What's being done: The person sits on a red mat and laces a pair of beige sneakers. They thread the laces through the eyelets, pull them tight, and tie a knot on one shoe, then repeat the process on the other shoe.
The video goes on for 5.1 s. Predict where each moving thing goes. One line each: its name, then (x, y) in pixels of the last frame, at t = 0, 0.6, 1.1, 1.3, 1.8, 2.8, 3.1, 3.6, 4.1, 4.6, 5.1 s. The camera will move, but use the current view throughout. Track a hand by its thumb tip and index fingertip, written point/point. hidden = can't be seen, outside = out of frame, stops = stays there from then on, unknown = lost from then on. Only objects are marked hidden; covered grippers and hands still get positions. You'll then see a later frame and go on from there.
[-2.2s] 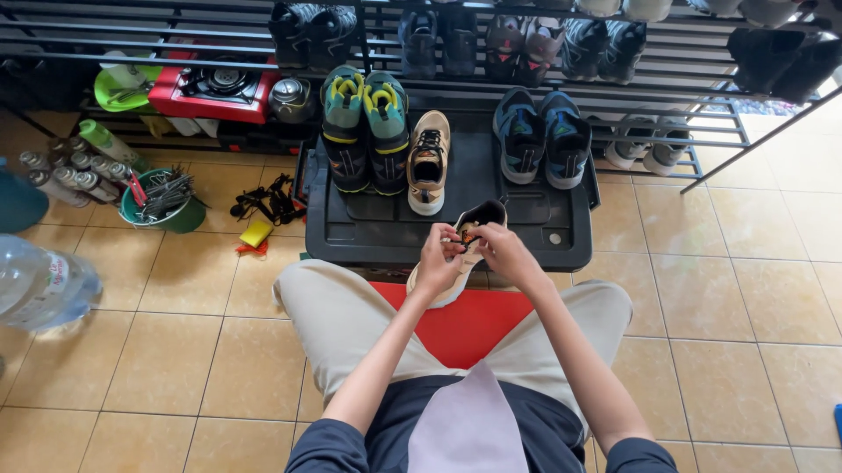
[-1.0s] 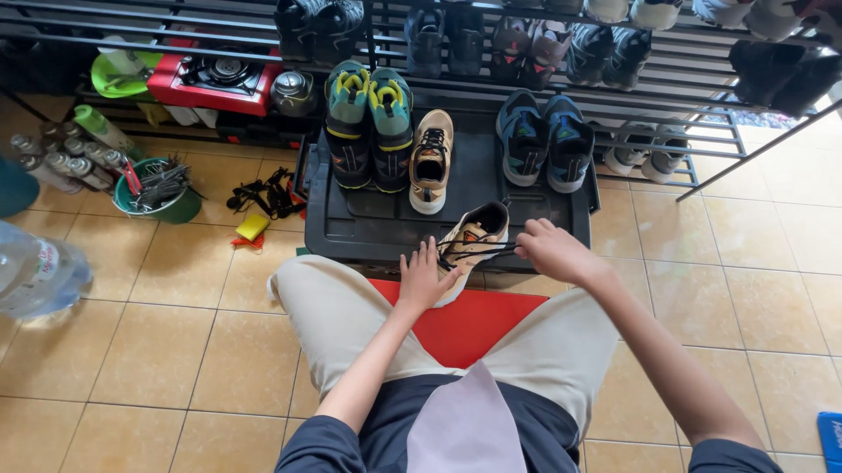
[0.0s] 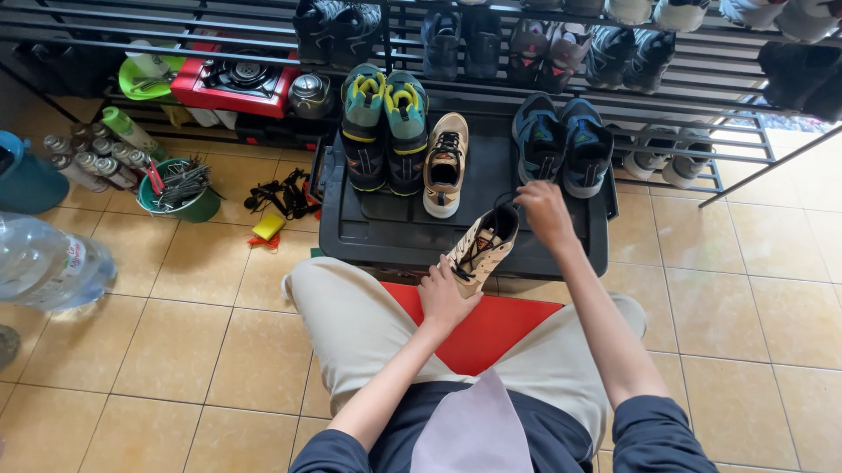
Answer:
beige sneaker: (480, 251) (475, 251) (479, 249) (479, 251) (506, 210) (482, 211) (479, 211) (473, 200) (492, 187) (465, 177) (462, 197)
black shoelace: (482, 242) (470, 256) (473, 251) (473, 253) (514, 224) (505, 239) (504, 246) (487, 226) (510, 218) (498, 221) (478, 233)
left hand: (482, 299)/(441, 258) (472, 300)/(454, 261) (478, 306)/(453, 252) (480, 301)/(450, 253) (481, 227)/(485, 206) (477, 253)/(445, 210) (479, 255)/(436, 206) (450, 239)/(456, 213) (485, 218)/(457, 175) (468, 224)/(421, 171) (470, 218)/(430, 184)
right hand: (523, 200)/(517, 202) (472, 274)/(468, 251) (462, 275)/(465, 266) (461, 274)/(468, 266) (507, 241)/(513, 235) (523, 252)/(523, 252) (517, 256)/(523, 257) (511, 243)/(502, 233) (531, 234)/(533, 237) (518, 228)/(523, 212) (501, 240)/(498, 238)

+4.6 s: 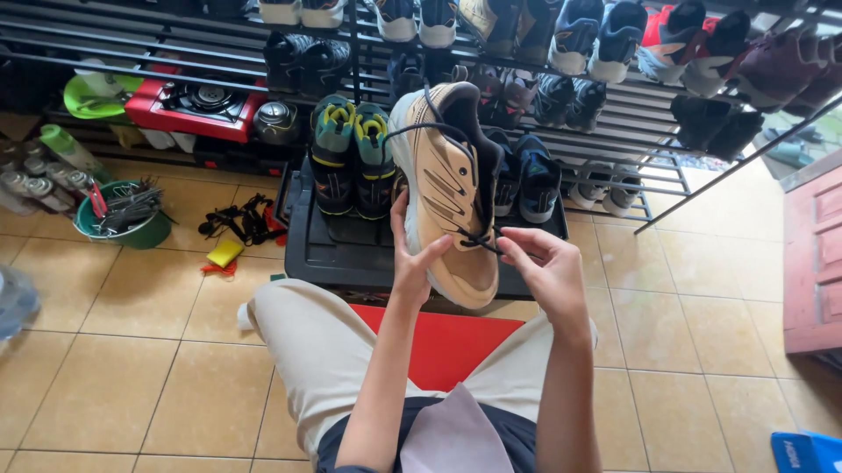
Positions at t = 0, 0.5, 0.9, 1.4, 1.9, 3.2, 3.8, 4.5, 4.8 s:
beige sneaker: (447, 194) (443, 214) (442, 219) (439, 220) (440, 217) (418, 213) (417, 215) (405, 215) (403, 215)
black shoelace: (479, 234) (460, 246) (456, 249) (456, 249) (464, 250) (445, 241) (440, 245) stops
left hand: (452, 237)/(405, 189) (451, 232)/(411, 203) (446, 222)/(410, 208) (455, 229)/(407, 211) (461, 232)/(404, 207) (438, 221)/(385, 213) (426, 219)/(383, 214) (414, 216)/(377, 214) (412, 217)/(371, 217)
right hand: (497, 240)/(500, 226) (481, 252)/(478, 251) (484, 264)/(484, 258) (471, 253)/(473, 251) (475, 256)/(482, 246) (460, 242)/(458, 230) (473, 256)/(450, 235) (503, 282)/(472, 260) (506, 288)/(480, 268)

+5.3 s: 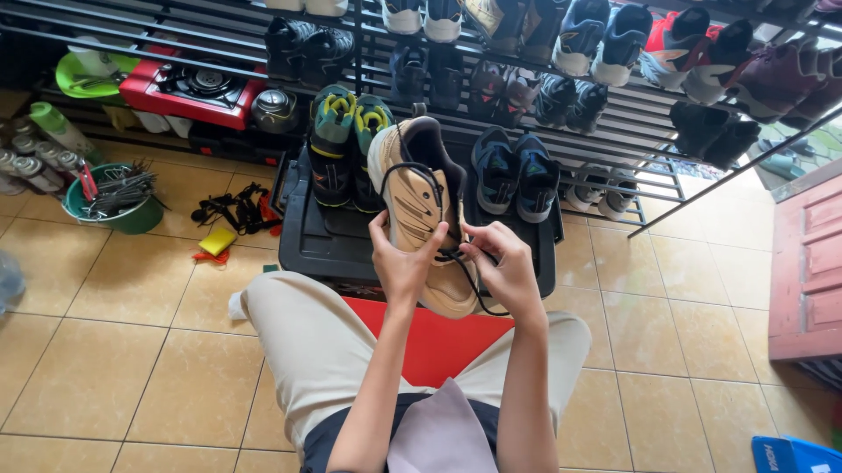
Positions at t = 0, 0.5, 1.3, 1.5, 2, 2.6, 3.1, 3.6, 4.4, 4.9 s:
beige sneaker: (422, 213) (405, 214) (427, 216) (419, 216) (406, 217) (424, 219) (431, 225) stops
left hand: (447, 226)/(387, 210) (416, 216)/(369, 212) (444, 224)/(394, 211) (431, 221)/(385, 211) (416, 219)/(372, 212) (443, 229)/(392, 213) (444, 228)/(403, 216) (442, 230)/(391, 210) (450, 239)/(396, 209) (446, 235)/(397, 214)
right hand: (457, 245)/(457, 227) (474, 269)/(454, 252) (458, 247)/(457, 234) (460, 251)/(450, 238) (481, 284)/(457, 256) (456, 251)/(459, 247) (473, 260)/(475, 262) (463, 252)/(462, 251) (475, 256)/(468, 268) (471, 253)/(469, 261)

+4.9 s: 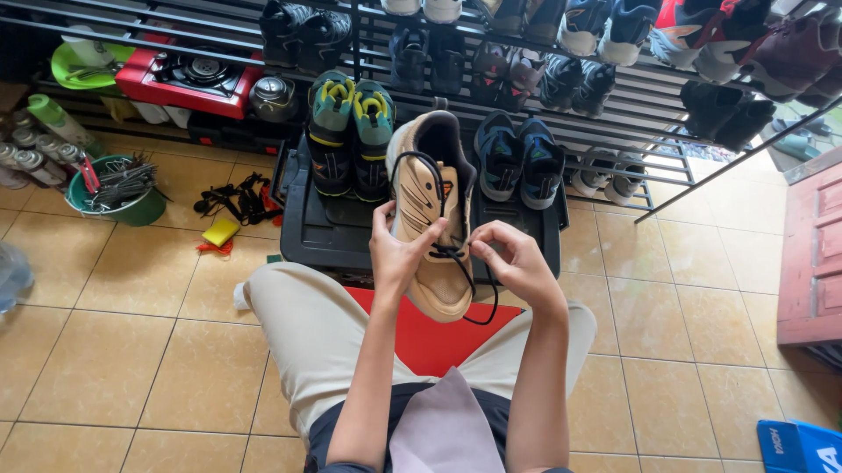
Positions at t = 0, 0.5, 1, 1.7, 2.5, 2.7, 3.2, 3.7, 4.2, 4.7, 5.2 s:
beige sneaker: (433, 213) (422, 198) (421, 207) (430, 272) stops
black shoelace: (453, 254) (457, 247) (445, 242) (442, 289) (456, 307) (457, 306) (454, 300) (456, 305) (455, 306) (445, 297) (446, 306)
left hand: (446, 224)/(396, 203) (448, 230)/(378, 192) (438, 222)/(388, 206) (434, 280)/(400, 259) (442, 284)/(440, 281) (441, 288)/(439, 283) (445, 288)/(439, 282) (445, 284)/(438, 280) (442, 289)/(438, 283) (429, 290)/(440, 275) (425, 278)/(431, 277)
right hand: (472, 242)/(470, 251) (463, 236)/(462, 233) (463, 229)/(463, 230) (454, 281)/(453, 282) (453, 289)/(455, 287) (453, 289)/(456, 290) (458, 287)/(459, 289) (455, 287)/(460, 287) (451, 289)/(457, 293) (446, 290)/(447, 287) (443, 286)/(447, 275)

